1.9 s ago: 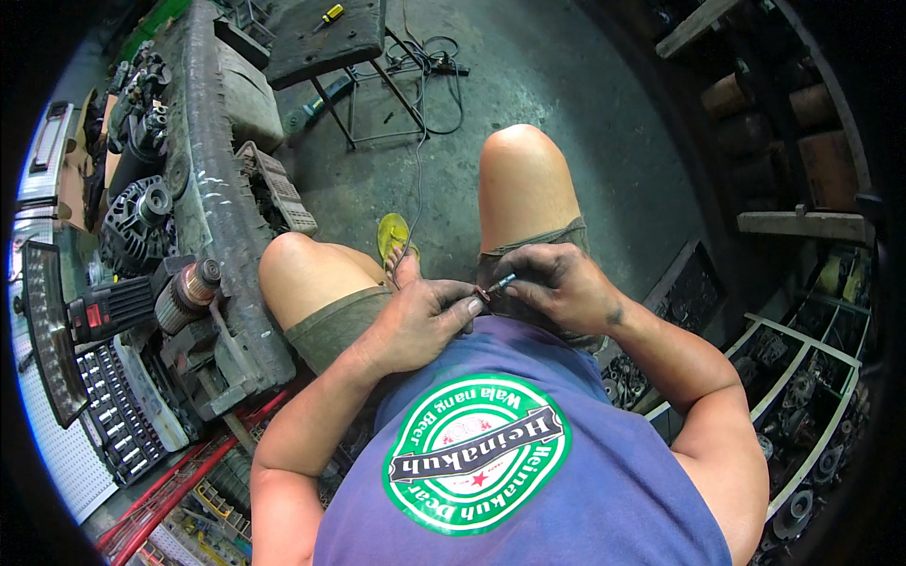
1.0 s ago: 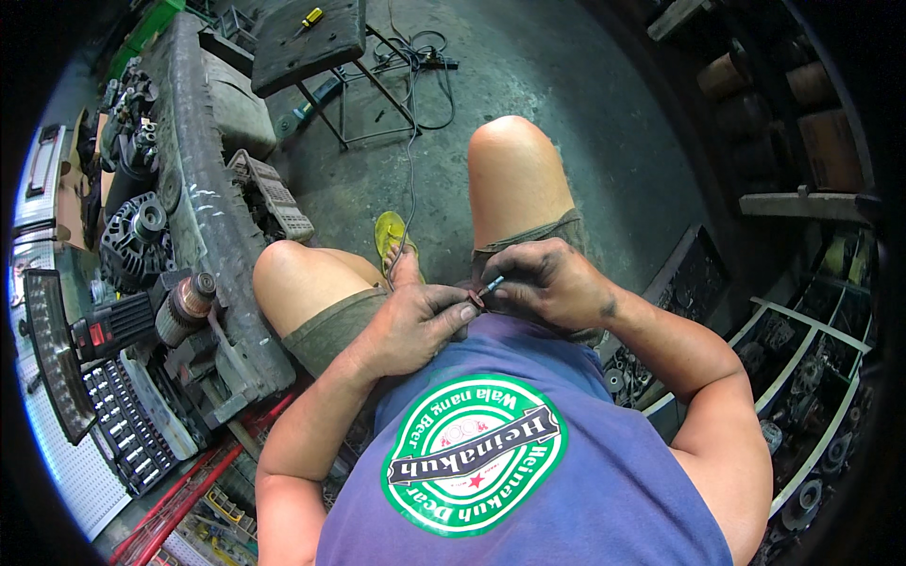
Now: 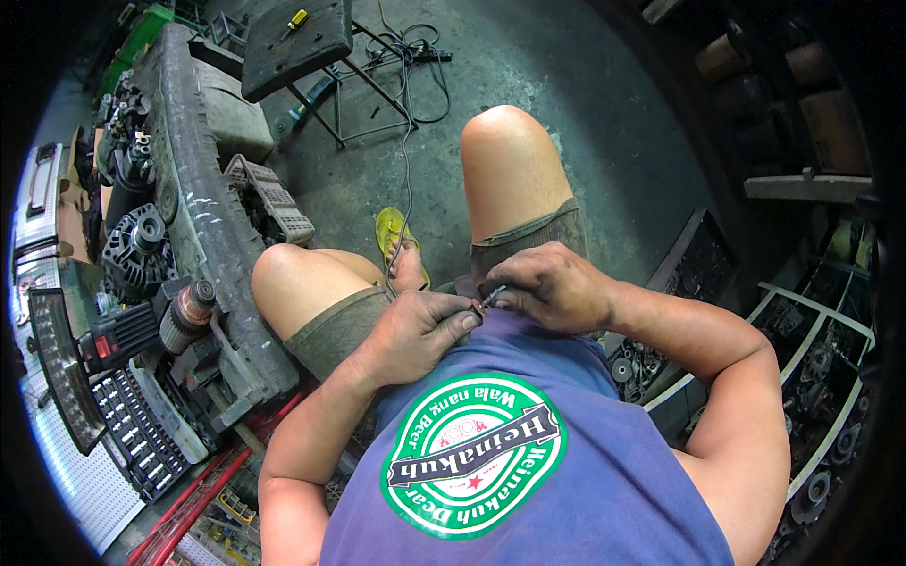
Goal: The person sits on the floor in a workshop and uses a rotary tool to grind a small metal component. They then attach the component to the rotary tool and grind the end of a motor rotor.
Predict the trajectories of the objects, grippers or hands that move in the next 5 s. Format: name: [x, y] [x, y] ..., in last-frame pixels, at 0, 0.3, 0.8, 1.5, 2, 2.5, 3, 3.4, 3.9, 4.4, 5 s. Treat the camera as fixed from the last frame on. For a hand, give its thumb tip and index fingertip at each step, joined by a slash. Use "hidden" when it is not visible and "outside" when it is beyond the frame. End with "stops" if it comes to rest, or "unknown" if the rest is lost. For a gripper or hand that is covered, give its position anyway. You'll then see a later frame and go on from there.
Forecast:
grey corded rotary tool: [471, 311] [471, 312] [468, 308] [471, 321] [470, 316] [469, 313] [468, 312] [468, 312] [397, 345] [402, 345] [322, 318]
left hand: [474, 320]/[478, 313] [474, 323]/[477, 314] [469, 319]/[474, 311] [471, 329]/[475, 321] [472, 329]/[476, 318] [469, 326]/[474, 314] [470, 327]/[473, 313] [471, 325]/[473, 313] [405, 353]/[405, 344] [412, 366]/[414, 335] [279, 254]/[302, 236]
right hand: [497, 303]/[488, 287] [492, 303]/[488, 293] [499, 305]/[486, 289] [496, 319]/[505, 305] [498, 316]/[510, 300] [491, 308]/[498, 299] [489, 309]/[480, 301] [490, 306]/[481, 298] [445, 347]/[404, 302] [428, 349]/[403, 326] [401, 294]/[388, 272]

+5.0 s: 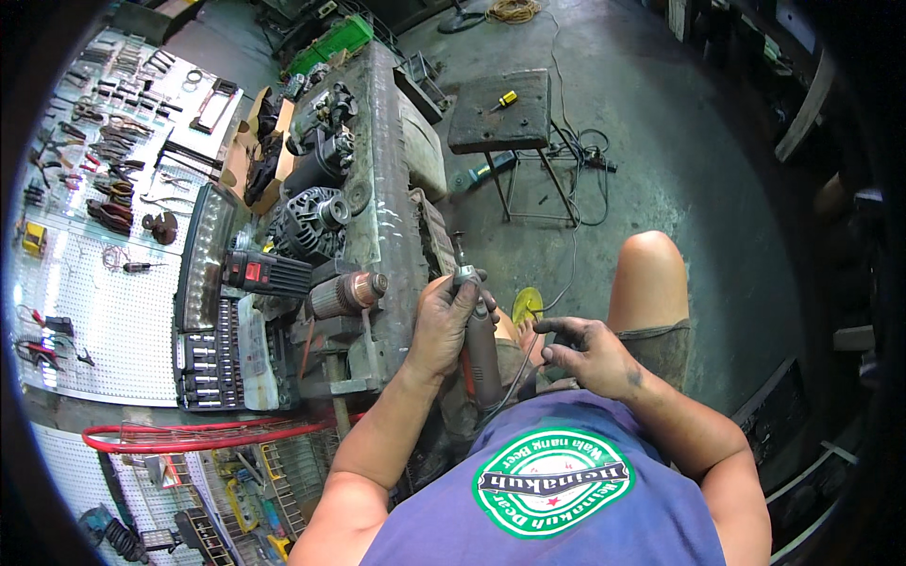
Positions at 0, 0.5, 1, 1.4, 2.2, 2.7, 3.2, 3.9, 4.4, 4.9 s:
grey corded rotary tool: [478, 344] [473, 336] [477, 315] [515, 326] [519, 305] [530, 314] [524, 322] [524, 323] [525, 323] [533, 324]
left hand: [471, 282]/[484, 278] [446, 277]/[477, 269] [458, 287]/[480, 256] [526, 313]/[512, 272] [493, 264]/[500, 255] [522, 291]/[509, 254] [511, 297]/[508, 268] [514, 302]/[508, 263] [515, 303]/[510, 265] [526, 311]/[518, 264]
right hand: [544, 351]/[536, 332] [565, 346]/[555, 327] [580, 285]/[575, 275] [526, 124]/[519, 113] [526, 351]/[528, 314] [532, 356]/[538, 319] [525, 367]/[532, 323] stops

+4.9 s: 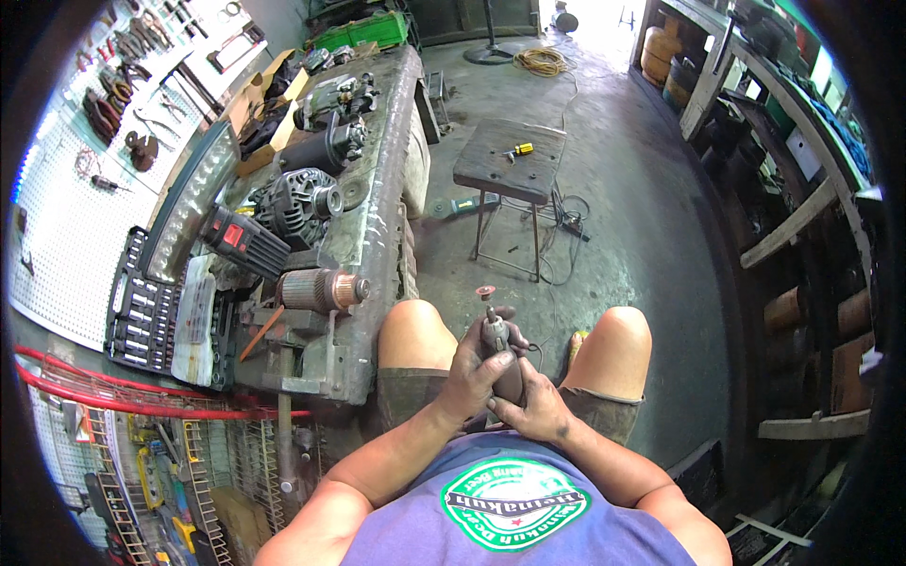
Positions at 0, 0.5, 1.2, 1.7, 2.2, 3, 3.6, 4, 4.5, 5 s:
grey corded rotary tool: [504, 365] [499, 364] [502, 371] [502, 371] [516, 363] [522, 366] [531, 368] [530, 368] [526, 369] [516, 352]
left hand: [507, 352]/[506, 307] [472, 304]/[467, 280] [442, 291]/[462, 284] [452, 298]/[464, 286] [491, 315]/[484, 289] [490, 287]/[499, 270] [492, 287]/[497, 277] [486, 284]/[495, 275] [487, 287]/[494, 279] [480, 287]/[486, 281]
right hand: [491, 401]/[502, 364] [488, 406]/[502, 370] [493, 413]/[502, 367] [496, 415]/[503, 367] [512, 396]/[504, 362] [529, 372]/[507, 357] [553, 352]/[513, 370] [549, 357]/[510, 363] [536, 365]/[509, 359] [508, 372]/[524, 327]

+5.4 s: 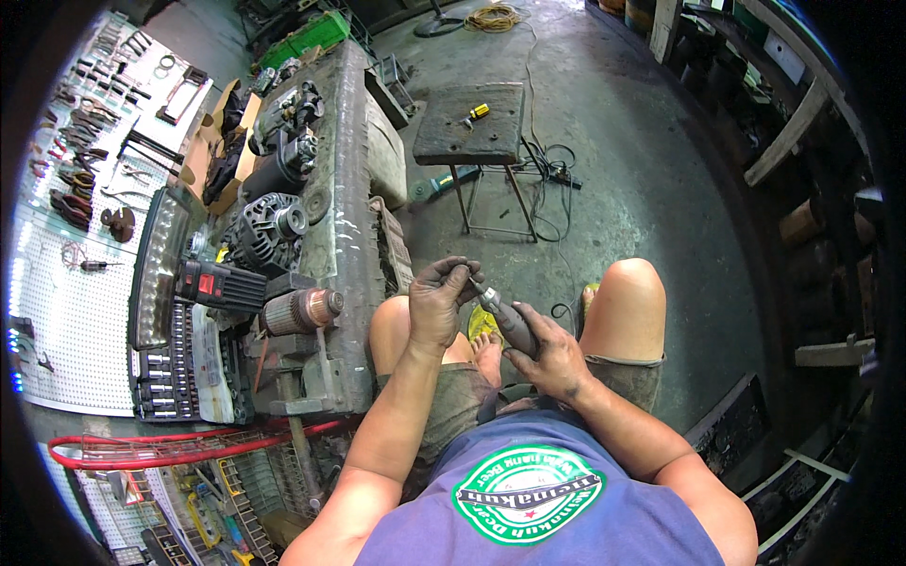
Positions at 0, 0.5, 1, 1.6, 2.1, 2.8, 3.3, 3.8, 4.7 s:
grey corded rotary tool: [515, 330] [512, 339] [516, 342] [516, 346] [517, 345] [516, 340] [517, 336] [521, 358] [518, 355]
left hand: [460, 268]/[463, 260] [470, 296]/[470, 271] [506, 327]/[493, 301] [470, 279]/[479, 270] [465, 275]/[478, 267] [467, 281]/[482, 267] [474, 287]/[485, 271] [488, 306]/[505, 293] [477, 312]/[501, 298]
right hand: [514, 356]/[521, 303] [509, 369]/[507, 313] [510, 370]/[510, 314] [512, 370]/[508, 328] [512, 367]/[510, 326] [512, 366]/[514, 320] [515, 356]/[515, 318] [520, 350]/[503, 340] [514, 351]/[507, 340]

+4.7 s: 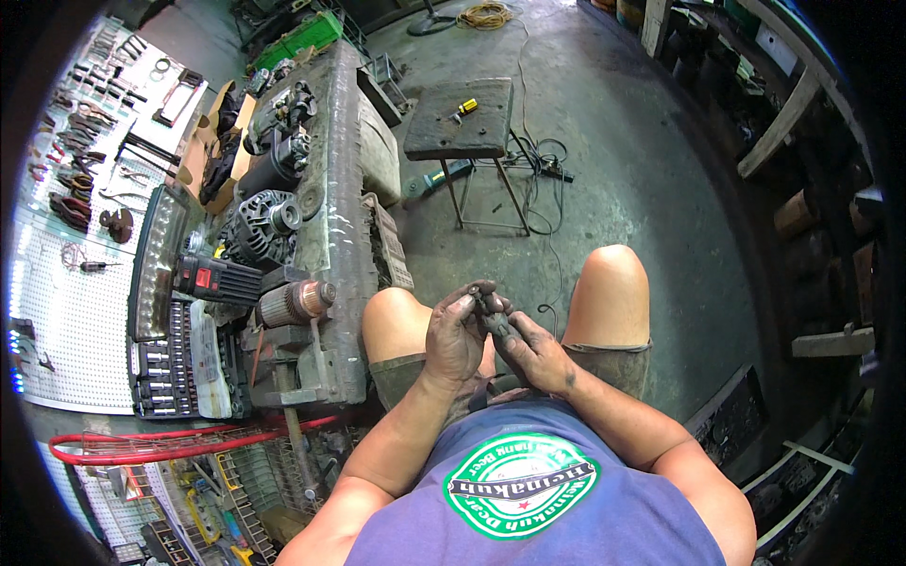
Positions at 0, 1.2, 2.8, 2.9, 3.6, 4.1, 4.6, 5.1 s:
left hand: [466, 300]/[488, 286] [468, 309]/[475, 292] [497, 351]/[507, 326] [497, 351]/[508, 328] [472, 270]/[479, 247] [477, 275]/[480, 250] [474, 288]/[487, 267] [474, 304]/[505, 298]
right hand: [503, 339]/[496, 329] [492, 350]/[503, 319] [499, 378]/[503, 331] [499, 378]/[504, 332] [500, 297]/[483, 312] [506, 298]/[482, 314] [499, 312]/[473, 314] [502, 315]/[485, 333]

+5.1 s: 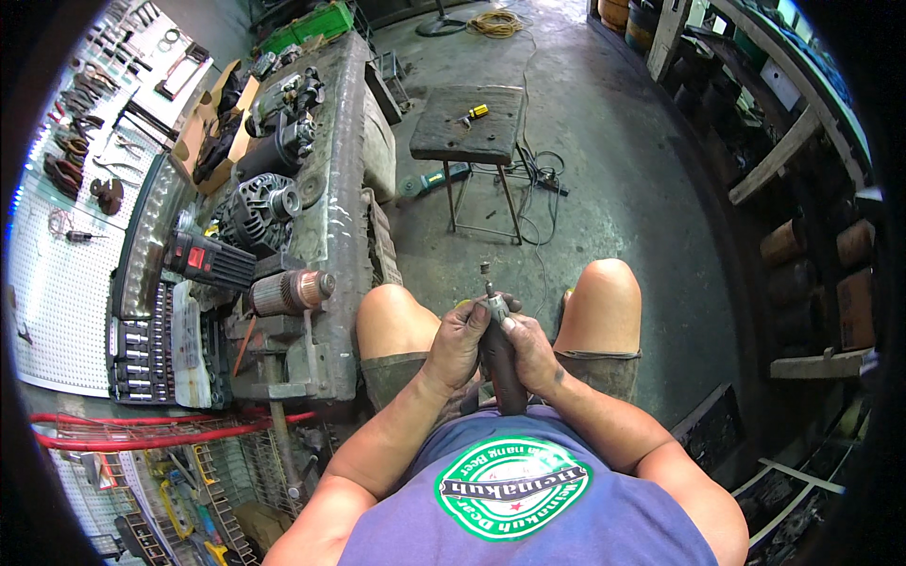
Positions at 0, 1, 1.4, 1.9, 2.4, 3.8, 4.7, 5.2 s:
grey corded rotary tool: [501, 354] [503, 356] [506, 356] [506, 356] [505, 355] [484, 342] [434, 351] [451, 353]
left hand: [478, 306]/[506, 302] [479, 306]/[512, 306] [484, 305]/[516, 307] [485, 304]/[517, 307] [485, 305]/[515, 306] [482, 276]/[493, 270] [458, 276]/[474, 287] [483, 302]/[500, 310]
right hand: [505, 319]/[484, 336] [507, 333]/[486, 328] [514, 332]/[487, 330] [513, 332]/[488, 327] [510, 333]/[486, 327] [484, 320]/[477, 307] [485, 131]/[493, 124] [465, 122]/[463, 117]

